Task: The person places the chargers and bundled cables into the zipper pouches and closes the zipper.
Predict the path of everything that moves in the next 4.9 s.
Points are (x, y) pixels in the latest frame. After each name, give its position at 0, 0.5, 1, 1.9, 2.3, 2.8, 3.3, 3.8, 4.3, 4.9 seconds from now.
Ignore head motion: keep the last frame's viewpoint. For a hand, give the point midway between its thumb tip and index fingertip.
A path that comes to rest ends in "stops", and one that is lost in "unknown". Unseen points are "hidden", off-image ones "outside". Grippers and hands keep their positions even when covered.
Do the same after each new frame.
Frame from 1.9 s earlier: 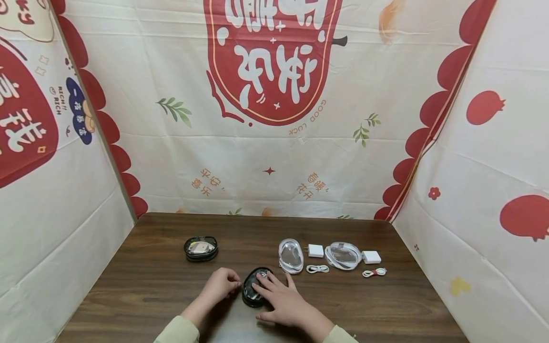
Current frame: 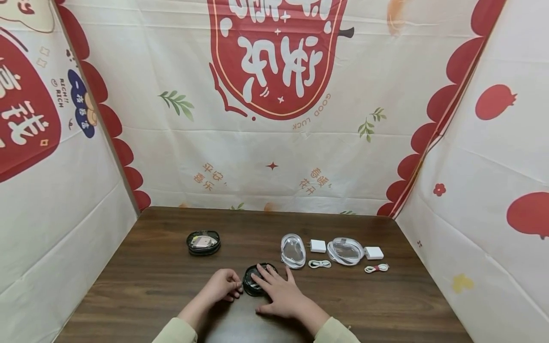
left hand: (250, 285) (249, 281) (250, 271) (249, 279) (251, 284) (249, 283) (249, 272) (251, 270) (250, 274) (250, 280)

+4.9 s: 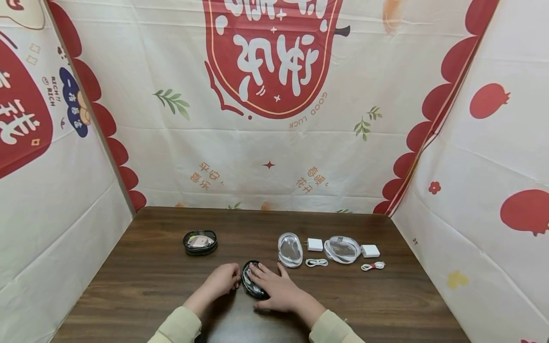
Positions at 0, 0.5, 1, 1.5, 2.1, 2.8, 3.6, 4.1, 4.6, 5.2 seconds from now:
black-trimmed clear zipper pouch: (256, 279) (256, 279) (257, 278) (258, 278) (252, 273) (250, 270) (248, 269) (248, 260) (246, 248) (245, 245)
left hand: (247, 279) (248, 279) (248, 281) (256, 296) (252, 279) (245, 269) (240, 267) (240, 259) (241, 248) (241, 245)

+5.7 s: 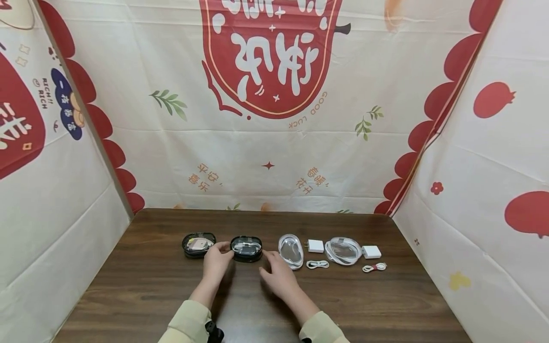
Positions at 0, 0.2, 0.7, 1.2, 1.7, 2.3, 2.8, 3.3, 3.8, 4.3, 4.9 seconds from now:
white-trimmed clear zipper pouch: (291, 252) (291, 252) (291, 251) (291, 252) (290, 253) (287, 264) (279, 272) (277, 275) (276, 278) (273, 277) (268, 279)
left hand: (240, 248) (249, 249) (278, 257) (289, 259) (292, 258) (286, 268) (281, 277) (277, 283) (272, 281) (269, 278) (262, 269)
right hand: (270, 259) (277, 260) (300, 259) (307, 255) (305, 258) (301, 271) (290, 280) (284, 285) (277, 287) (283, 288) (275, 299)

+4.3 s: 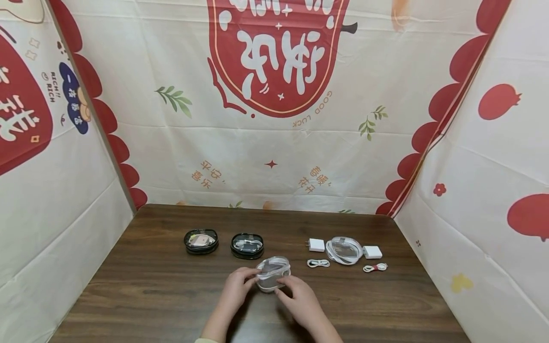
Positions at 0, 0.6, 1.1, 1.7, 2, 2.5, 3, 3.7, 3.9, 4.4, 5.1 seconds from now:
bundled white cable: (318, 263) (318, 263) (318, 263) (318, 263) (318, 263) (318, 264) (318, 263) (315, 271) (312, 274) (292, 279) (278, 276)
left hand: (270, 275) (263, 267) (261, 263) (263, 264) (263, 264) (263, 264) (263, 264) (263, 264) (266, 266) (274, 269) (275, 270)
right hand: (284, 286) (276, 296) (268, 304) (281, 290) (302, 276) (332, 267) (333, 267) (332, 274) (329, 276) (310, 280) (296, 278)

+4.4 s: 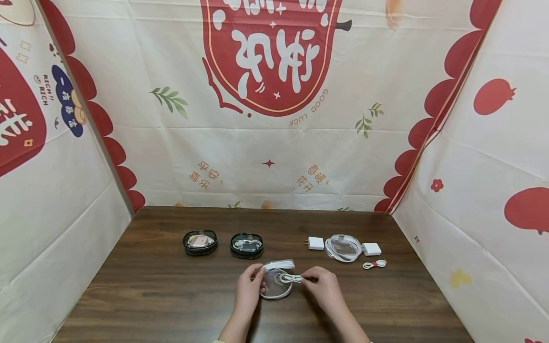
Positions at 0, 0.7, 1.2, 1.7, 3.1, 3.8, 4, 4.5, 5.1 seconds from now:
bundled white cable: (292, 278) (278, 276) stops
white charger block: (316, 243) (316, 243) (316, 243) (316, 243) (312, 246) (311, 257) (309, 263) (302, 275) (284, 285)
right hand: (310, 279) (295, 277) (295, 278) (310, 268) (323, 248) (321, 259) (319, 264) (313, 277) (295, 286)

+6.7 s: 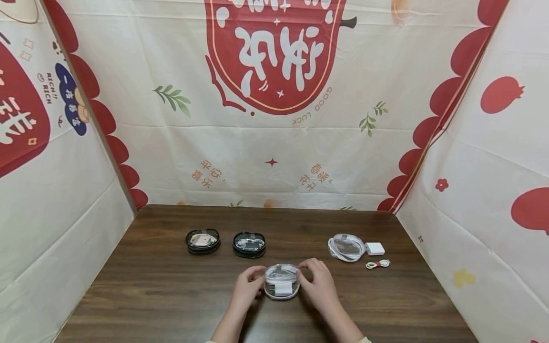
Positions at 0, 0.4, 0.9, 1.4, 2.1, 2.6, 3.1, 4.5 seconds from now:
left hand: (274, 274) (273, 269) (278, 274) (276, 275) (272, 281) (272, 288) (271, 292) (266, 276)
right hand: (306, 270) (290, 280) (283, 289) stops

